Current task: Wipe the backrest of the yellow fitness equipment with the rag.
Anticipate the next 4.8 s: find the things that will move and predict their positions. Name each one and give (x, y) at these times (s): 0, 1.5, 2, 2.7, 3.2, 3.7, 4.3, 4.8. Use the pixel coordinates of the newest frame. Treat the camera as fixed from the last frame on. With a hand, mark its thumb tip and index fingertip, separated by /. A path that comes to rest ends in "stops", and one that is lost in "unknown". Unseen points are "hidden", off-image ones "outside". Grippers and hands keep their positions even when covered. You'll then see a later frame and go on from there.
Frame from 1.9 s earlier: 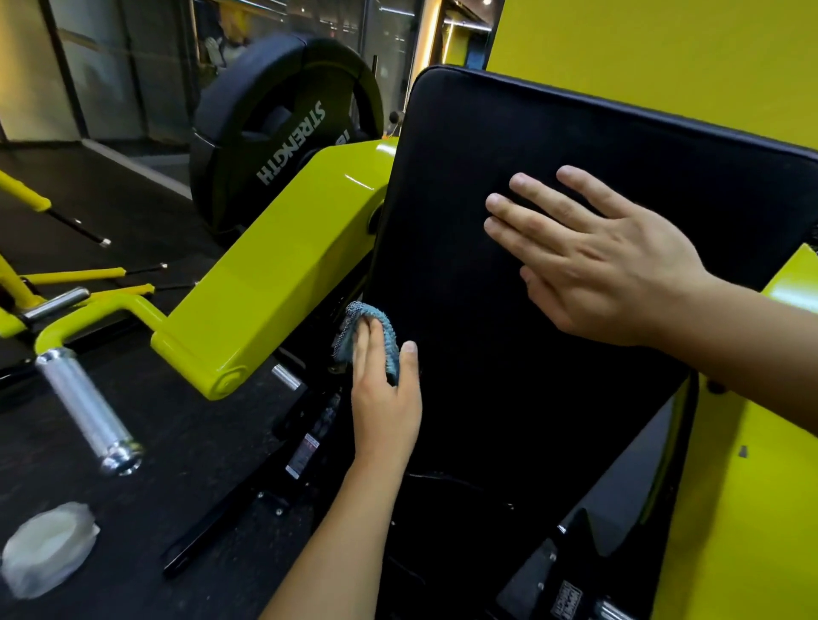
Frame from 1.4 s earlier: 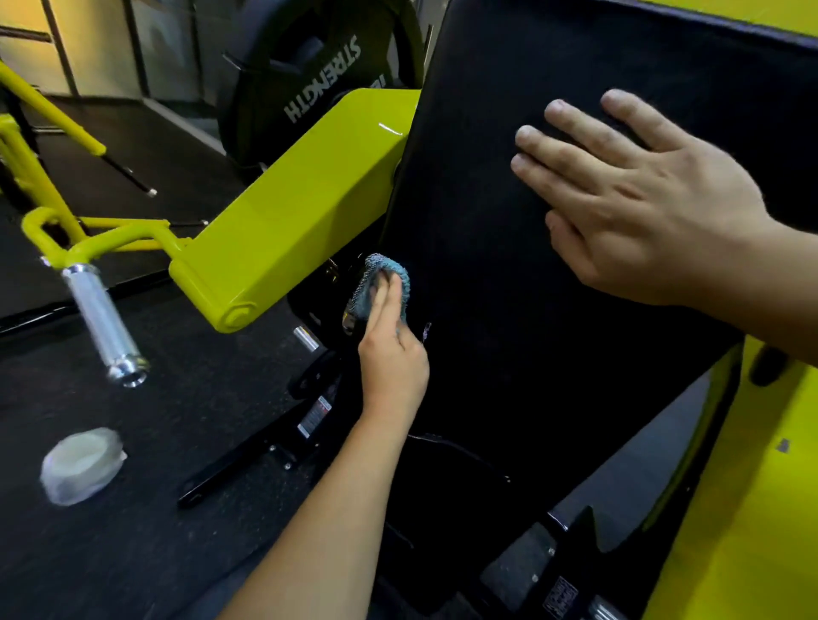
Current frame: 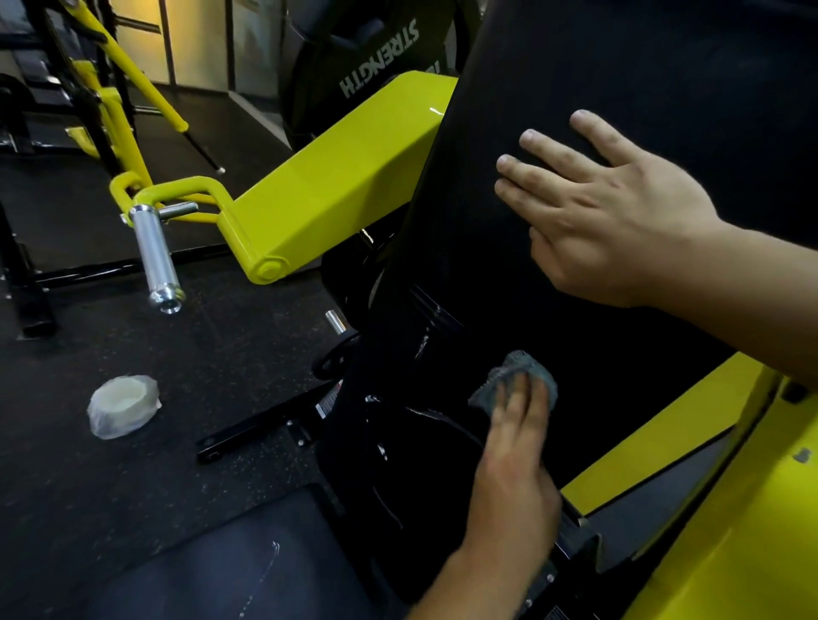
blue-gray rag: (515, 380) (398, 281) (514, 398) (526, 427) (421, 233) (485, 416) (382, 292) (504, 457)
left hand: (513, 461)/(527, 375) (410, 316)/(401, 263) (521, 481)/(532, 393) (534, 504)/(544, 422) (437, 281)/(423, 215) (502, 493)/(496, 403) (398, 328)/(382, 274) (547, 505)/(501, 438)
right hand: (530, 225)/(510, 167) (512, 268)/(475, 218) (514, 266)/(482, 217) stops

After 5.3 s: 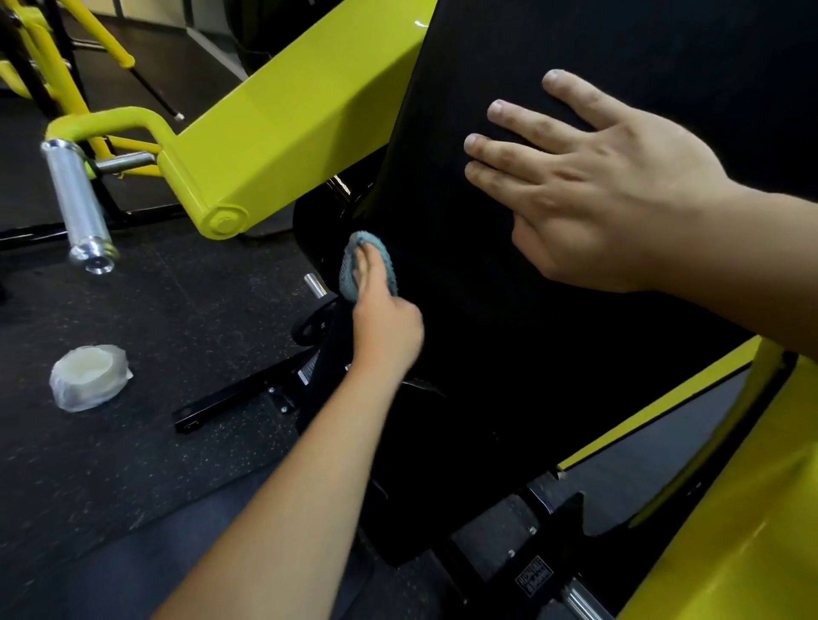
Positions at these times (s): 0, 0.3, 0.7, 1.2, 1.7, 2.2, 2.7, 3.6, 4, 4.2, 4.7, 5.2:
blue-gray rag: (367, 261) (377, 296) (488, 467) (356, 288) (472, 433) (382, 350) (393, 380) (412, 371) (429, 414) (436, 422) (379, 298) (389, 292)
left hand: (385, 309)/(363, 243) (396, 350)/(381, 283) (506, 549)/(506, 474) (374, 337)/(358, 270) (493, 519)/(478, 423) (400, 413)/(388, 339) (418, 422)/(391, 360) (428, 440)/(410, 355) (438, 490)/(433, 401) (447, 495)/(440, 412) (368, 356)/(389, 294) (354, 342)/(398, 296)
right hand: (514, 210)/(482, 148) (514, 211)/(485, 148) (511, 211)/(482, 148) (500, 220)/(475, 156) (467, 266)/(441, 210) (445, 332)/(412, 287) (447, 338)/(414, 290) (443, 337)/(413, 297) (445, 339)/(417, 300) (441, 341)/(415, 299) (445, 329)/(440, 273) (439, 383)/(460, 316)

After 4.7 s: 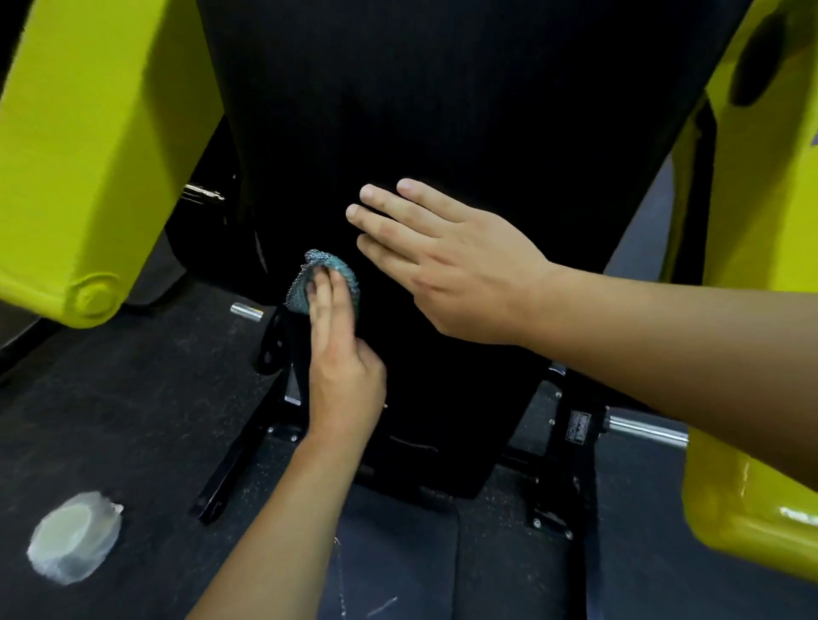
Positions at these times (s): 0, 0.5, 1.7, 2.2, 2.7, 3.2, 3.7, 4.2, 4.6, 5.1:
blue-gray rag: (321, 280) (328, 269) (319, 326) (335, 367) (340, 392) (329, 366) (309, 329) (310, 356) (459, 401) (375, 371)
left hand: (346, 342)/(329, 270) (323, 338)/(339, 267) (320, 359)/(335, 321) (340, 400)/(348, 362) (340, 428)/(353, 398) (330, 405)/(342, 369) (315, 366)/(318, 321) (342, 381)/(316, 336) (483, 448)/(476, 408) (427, 399)/(386, 355)
right hand: (405, 271)/(367, 218) (430, 325)/(413, 249) (469, 381)/(483, 346) (494, 402)/(513, 369) (496, 398)/(514, 367) (495, 401)/(513, 370) (497, 400)/(515, 368) (493, 400)/(510, 368) (505, 419)/(513, 372) (513, 415)/(511, 377)

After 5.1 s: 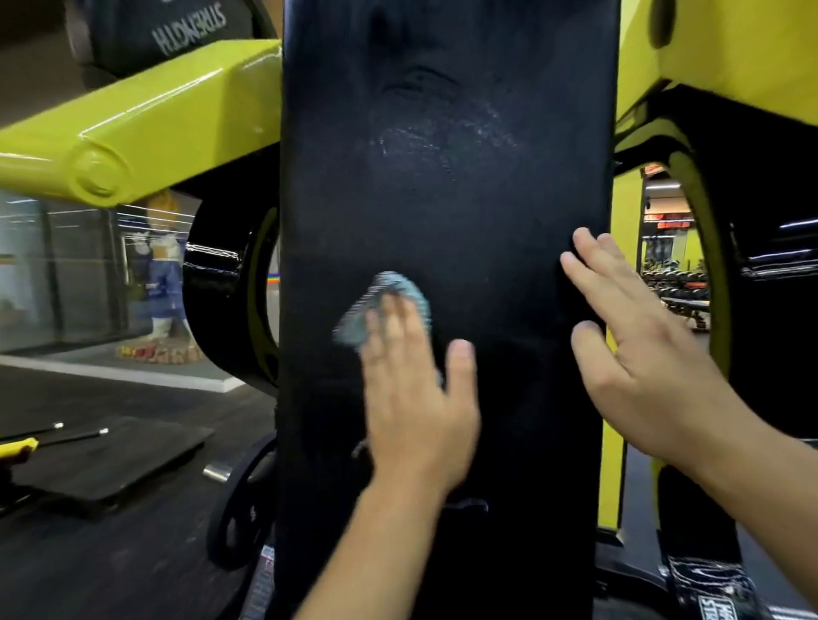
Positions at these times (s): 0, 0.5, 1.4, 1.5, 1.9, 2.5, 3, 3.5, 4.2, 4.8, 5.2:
blue-gray rag: (386, 309) (329, 335) (438, 382) (528, 413) (324, 377) (522, 420) (436, 425) (306, 405) (329, 427) (289, 397) (370, 461)
left hand: (458, 347)/(399, 298) (369, 370)/(341, 321) (516, 435)/(463, 374) (609, 477)/(560, 400) (359, 418)/(338, 367) (548, 486)/(539, 420) (487, 482)/(459, 418) (352, 426)/(316, 385) (384, 445)/(344, 402) (308, 430)/(284, 386) (392, 507)/(377, 446)
right hand: (583, 318)/(561, 245) (555, 322)/(553, 248) (487, 279)/(478, 217) (480, 277)/(471, 215) (474, 279)/(465, 217) (472, 278)/(463, 218) (468, 306)/(457, 243) (471, 334)/(452, 273) (468, 336)/(448, 276) stops

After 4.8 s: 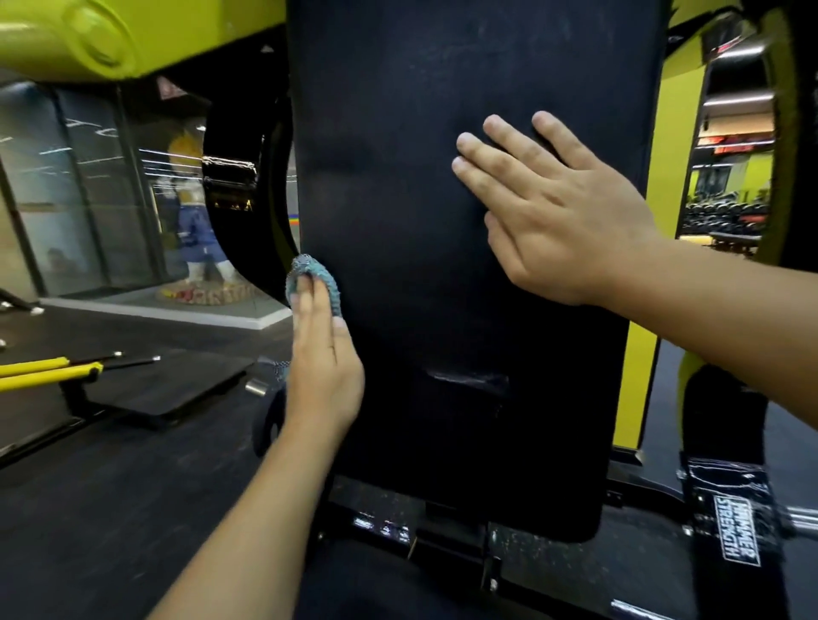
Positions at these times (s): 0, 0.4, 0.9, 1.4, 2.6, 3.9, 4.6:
blue-gray rag: (312, 285) (392, 340) (437, 374) (429, 342) (348, 339) (328, 355) (372, 342)
left hand: (332, 316)/(307, 276) (414, 381)/(398, 326) (473, 419)/(463, 363) (457, 398)/(450, 334) (385, 373)/(353, 325) (397, 341)/(323, 332) (449, 357)/(384, 315)
right hand: (493, 208)/(471, 144) (490, 204)/(468, 142) (492, 247)/(468, 185) (504, 299)/(479, 241) (506, 301)/(476, 245) (505, 306)/(473, 251) (506, 307)/(474, 252)

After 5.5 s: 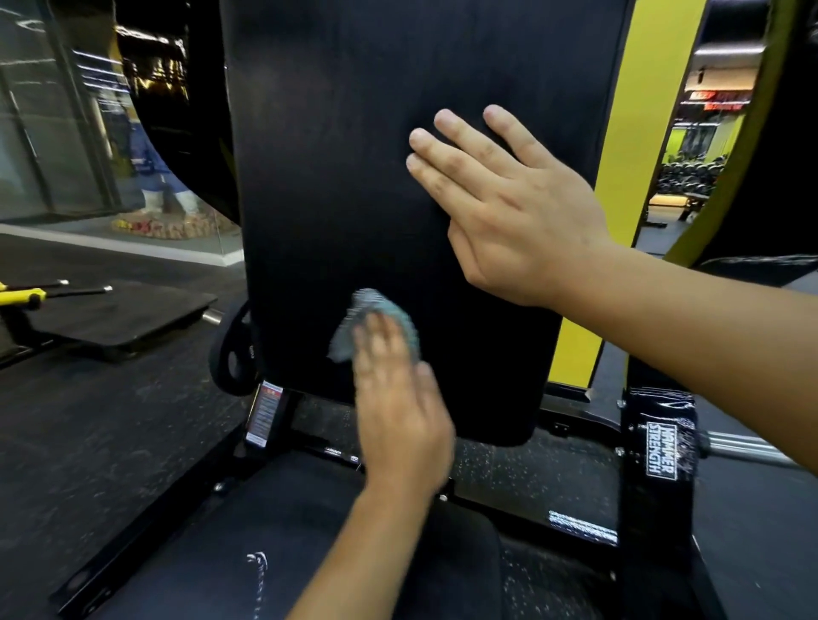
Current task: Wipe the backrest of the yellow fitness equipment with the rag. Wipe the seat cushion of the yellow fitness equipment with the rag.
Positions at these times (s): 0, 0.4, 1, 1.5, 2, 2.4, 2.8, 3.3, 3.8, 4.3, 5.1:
blue-gray rag: (373, 326) (553, 348) (285, 330) (482, 397) (265, 317) (327, 370) (529, 404) (260, 344) (327, 332) (359, 435) (226, 573)
left hand: (419, 363)/(379, 319) (558, 420)/(578, 354) (308, 364)/(276, 324) (489, 476)/(489, 389) (285, 367)/(262, 314) (362, 426)/(331, 377) (519, 474)/(536, 405) (281, 384)/(247, 331) (339, 383)/(318, 320) (323, 447)/(359, 400) (250, 600)/(244, 531)
right hand: (461, 202)/(427, 140) (460, 201)/(428, 140) (462, 211)/(430, 148) (460, 211)/(428, 148) (459, 213)/(427, 151) (463, 212)/(429, 150) (461, 212)/(430, 150) (457, 215)/(428, 150) (445, 292)/(414, 233) (421, 417)/(405, 358) (411, 590)/(396, 533)

